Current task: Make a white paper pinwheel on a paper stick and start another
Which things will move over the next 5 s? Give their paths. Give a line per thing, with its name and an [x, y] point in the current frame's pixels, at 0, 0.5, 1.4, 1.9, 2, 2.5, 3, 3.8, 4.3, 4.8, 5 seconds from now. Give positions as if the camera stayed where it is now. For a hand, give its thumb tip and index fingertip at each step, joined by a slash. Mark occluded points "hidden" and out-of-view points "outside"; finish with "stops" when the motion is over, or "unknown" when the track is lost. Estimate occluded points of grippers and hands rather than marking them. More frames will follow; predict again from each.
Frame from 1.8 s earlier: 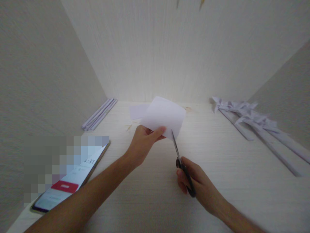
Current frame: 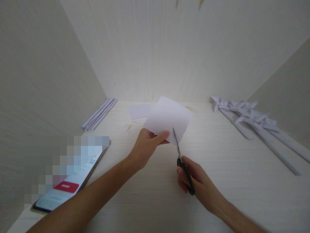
white paper square with diagonal slits: [168, 118] [169, 120] [168, 119] [170, 121] [171, 121] [170, 121] [155, 113] [177, 136] [177, 136] [158, 111] [159, 110]
black-handled scissors: [181, 160] [181, 160] [181, 159] [181, 159] [181, 159] [181, 159] [177, 159] [209, 146] [210, 147] [183, 155] [180, 158]
left hand: [170, 131]/[172, 125] [171, 132]/[173, 128] [170, 132]/[172, 128] [171, 133]/[173, 129] [171, 133]/[173, 129] [171, 134]/[173, 128] [158, 123]/[157, 119] [171, 136]/[169, 133] [173, 140]/[175, 136] [155, 117]/[156, 113] [156, 118]/[156, 113]
right hand: [175, 165]/[182, 175] [174, 166]/[182, 175] [175, 165]/[183, 176] [175, 165]/[183, 175] [174, 166]/[183, 175] [174, 166]/[182, 175] [171, 173]/[182, 178] [188, 152]/[196, 152] [187, 151]/[195, 152] [179, 161]/[182, 171] [176, 164]/[182, 175]

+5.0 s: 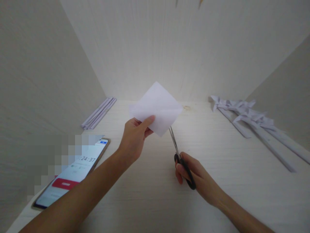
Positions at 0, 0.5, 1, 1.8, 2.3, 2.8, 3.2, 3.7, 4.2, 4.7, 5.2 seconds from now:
white paper square with diagonal slits: [158, 109] [165, 114] [159, 108] [161, 110] [162, 110] [162, 110] [163, 109] [162, 110] [163, 111] [162, 111] [166, 115]
black-handled scissors: [179, 156] [185, 150] [180, 156] stops
left hand: [155, 116]/[156, 111] [166, 126]/[164, 124] [161, 120]/[159, 118] [162, 122]/[160, 121] [162, 122]/[161, 121] [163, 122]/[162, 121] [163, 122]/[162, 121] [164, 122]/[162, 122] [164, 123]/[162, 122] [163, 123]/[162, 123] [167, 126]/[165, 126]
right hand: [175, 162]/[181, 172] [182, 157]/[183, 165] [175, 162]/[179, 171] [175, 163]/[179, 173] [174, 164]/[179, 173] [174, 163]/[181, 173] stops

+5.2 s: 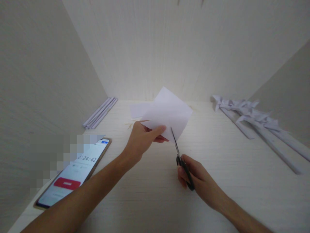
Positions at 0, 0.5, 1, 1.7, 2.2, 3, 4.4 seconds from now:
white paper square with diagonal slits: [168, 115] [171, 119] [171, 119] [170, 119] [164, 113] [178, 134] [160, 109]
black-handled scissors: [180, 157] [180, 157] [180, 157] [180, 157] [179, 159] [208, 145] [181, 158]
left hand: [168, 126]/[167, 126] [171, 131]/[170, 132] [171, 131]/[170, 131] [171, 131]/[170, 131] [165, 124]/[164, 123] [172, 131]/[172, 133] [158, 117]/[158, 117]
right hand: [175, 165]/[184, 175] [176, 164]/[183, 175] [176, 164]/[183, 175] [176, 164]/[184, 174] [173, 167]/[182, 176] [187, 151]/[194, 152] [177, 164]/[180, 174]

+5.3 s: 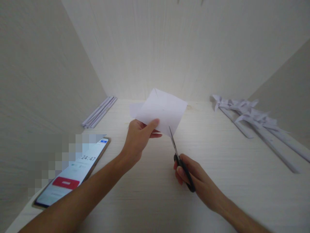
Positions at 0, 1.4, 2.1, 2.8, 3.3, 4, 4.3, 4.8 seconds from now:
white paper square with diagonal slits: [163, 112] [163, 111] [163, 111] [167, 113] [173, 119] [171, 119] [171, 119] [149, 109]
left hand: [161, 119]/[162, 121] [161, 119]/[162, 118] [162, 119]/[163, 120] [165, 122]/[166, 123] [172, 128]/[173, 129] [171, 127]/[172, 127] [172, 130]/[172, 126] [159, 118]/[155, 115]
right hand: [175, 165]/[178, 174] [174, 165]/[181, 175] [174, 165]/[181, 175] [174, 165]/[182, 175] [176, 163]/[181, 175] [175, 162]/[180, 173] [175, 163]/[181, 174] [169, 172]/[180, 177]

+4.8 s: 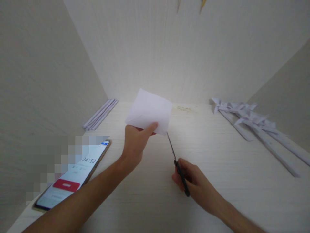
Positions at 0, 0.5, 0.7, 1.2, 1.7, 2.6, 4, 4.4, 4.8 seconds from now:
white paper square with diagonal slits: [150, 112] [166, 119] [177, 130] [183, 130] [165, 116] [162, 120] [162, 116] stops
black-handled scissors: [176, 162] [206, 146] [209, 147] [211, 149] [191, 150] [181, 161] stops
left hand: [159, 121]/[155, 118] [164, 126]/[164, 128] [172, 134]/[172, 136] [177, 142]/[176, 143] [164, 127]/[161, 130] [167, 129]/[165, 125] [166, 127]/[165, 118] stops
right hand: [169, 175]/[180, 180] [188, 150]/[193, 155] [189, 150]/[195, 154] [185, 155]/[195, 156] [181, 157]/[183, 164] [176, 168]/[180, 175] [175, 169]/[175, 177] stops

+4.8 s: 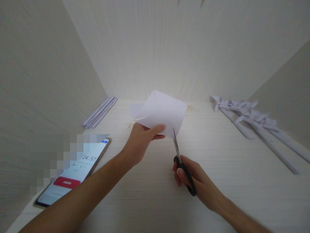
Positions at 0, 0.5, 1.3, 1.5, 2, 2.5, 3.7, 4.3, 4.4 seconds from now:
white paper square with diagonal slits: [162, 114] [163, 114] [163, 113] [163, 113] [163, 114] [162, 115] [169, 123] stops
left hand: [166, 125]/[165, 117] [166, 125]/[166, 119] [167, 125]/[165, 118] [167, 125]/[165, 118] [166, 125]/[165, 119] [167, 125]/[165, 118] [173, 135]/[172, 128] stops
right hand: [174, 168]/[175, 174] [175, 168]/[176, 175] [174, 168]/[179, 178] [174, 167]/[180, 179] [173, 166]/[181, 177] [173, 166]/[181, 177] [175, 165]/[182, 177] [174, 163]/[180, 175] [174, 163]/[181, 175]

